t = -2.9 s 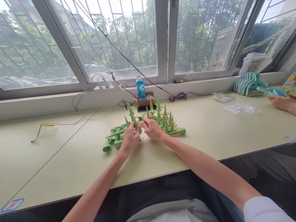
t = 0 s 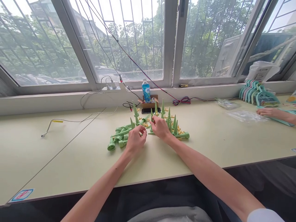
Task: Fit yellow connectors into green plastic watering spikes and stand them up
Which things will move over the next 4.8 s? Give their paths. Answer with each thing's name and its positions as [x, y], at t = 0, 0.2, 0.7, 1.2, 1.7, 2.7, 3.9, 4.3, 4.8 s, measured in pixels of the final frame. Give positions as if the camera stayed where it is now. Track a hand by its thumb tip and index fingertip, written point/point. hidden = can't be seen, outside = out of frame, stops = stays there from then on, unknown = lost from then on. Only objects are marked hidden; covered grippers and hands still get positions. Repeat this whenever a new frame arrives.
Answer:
left hand: [146, 131]/[147, 133] [147, 131]/[147, 132] [145, 131]/[146, 132] [146, 131]/[146, 133] [142, 127]/[141, 126] [149, 135]/[147, 137] [136, 125]/[136, 124] [135, 124]/[135, 124] [132, 123]/[131, 123]
right hand: [151, 121]/[151, 123] [151, 122]/[152, 123] [153, 126]/[152, 128] [153, 133]/[150, 134] [148, 123]/[145, 122] [145, 122]/[146, 127] [150, 118]/[148, 122] stops

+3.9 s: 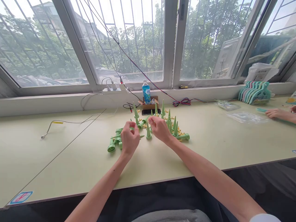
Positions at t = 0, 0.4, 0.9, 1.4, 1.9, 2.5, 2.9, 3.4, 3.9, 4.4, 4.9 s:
small yellow connector: hidden hidden hidden hidden hidden [144, 128] [143, 136] [144, 135] [143, 134] [143, 127] [142, 123]
left hand: [137, 126]/[136, 126] [135, 126]/[135, 125] [132, 125]/[132, 124] [141, 127]/[141, 129] [139, 135]/[139, 136] [143, 136]/[146, 133] [142, 137]/[145, 135] [142, 137]/[145, 135] [142, 136]/[146, 135] [141, 130]/[144, 130] [142, 126]/[143, 126]
right hand: [150, 119]/[148, 123] [152, 119]/[150, 123] [152, 120]/[150, 124] [153, 116]/[152, 121] [151, 118]/[150, 123] [150, 119]/[150, 125] [149, 120]/[150, 125] [145, 124]/[146, 126] [146, 126]/[148, 129] [146, 126]/[149, 131] [146, 122]/[147, 127]

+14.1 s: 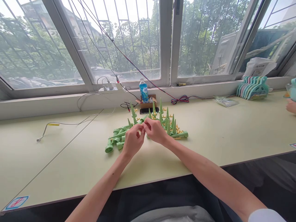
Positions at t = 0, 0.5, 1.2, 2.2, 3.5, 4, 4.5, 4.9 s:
green plastic watering spike: [148, 135] [149, 135] [149, 135] [148, 134] [150, 130] [150, 128] [151, 131] [138, 126]
left hand: [145, 129]/[145, 131] [145, 129]/[145, 131] [144, 130]/[145, 131] [145, 129]/[145, 130] [142, 128]/[143, 131] [150, 132]/[149, 127] [152, 136]/[150, 137] [143, 125]/[141, 128]
right hand: [144, 125]/[146, 129] [145, 125]/[146, 129] [144, 125]/[146, 129] [145, 124]/[147, 129] [148, 117]/[151, 124] [151, 114]/[152, 121] [150, 115]/[152, 122] [147, 119]/[147, 123]

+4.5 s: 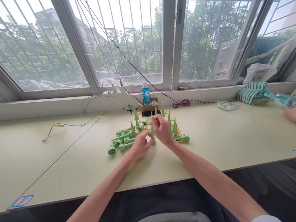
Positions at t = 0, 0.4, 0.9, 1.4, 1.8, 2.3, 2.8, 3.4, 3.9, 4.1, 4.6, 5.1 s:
green plastic watering spike: [153, 134] [141, 128] [137, 124] stops
left hand: [154, 139]/[152, 140] [145, 127]/[143, 130] [142, 125]/[141, 129] [143, 126]/[141, 131] [144, 127]/[141, 132] [144, 126]/[140, 132] [144, 128]/[140, 132] stops
right hand: [153, 117]/[155, 125] [149, 121]/[149, 126] [147, 125]/[146, 128] [146, 126]/[145, 129] [147, 126]/[146, 129] [146, 127]/[145, 131] [146, 126]/[148, 131] [145, 125]/[151, 132] [145, 126]/[150, 133] [145, 126]/[151, 133] [144, 126]/[151, 135] [145, 128]/[149, 135]

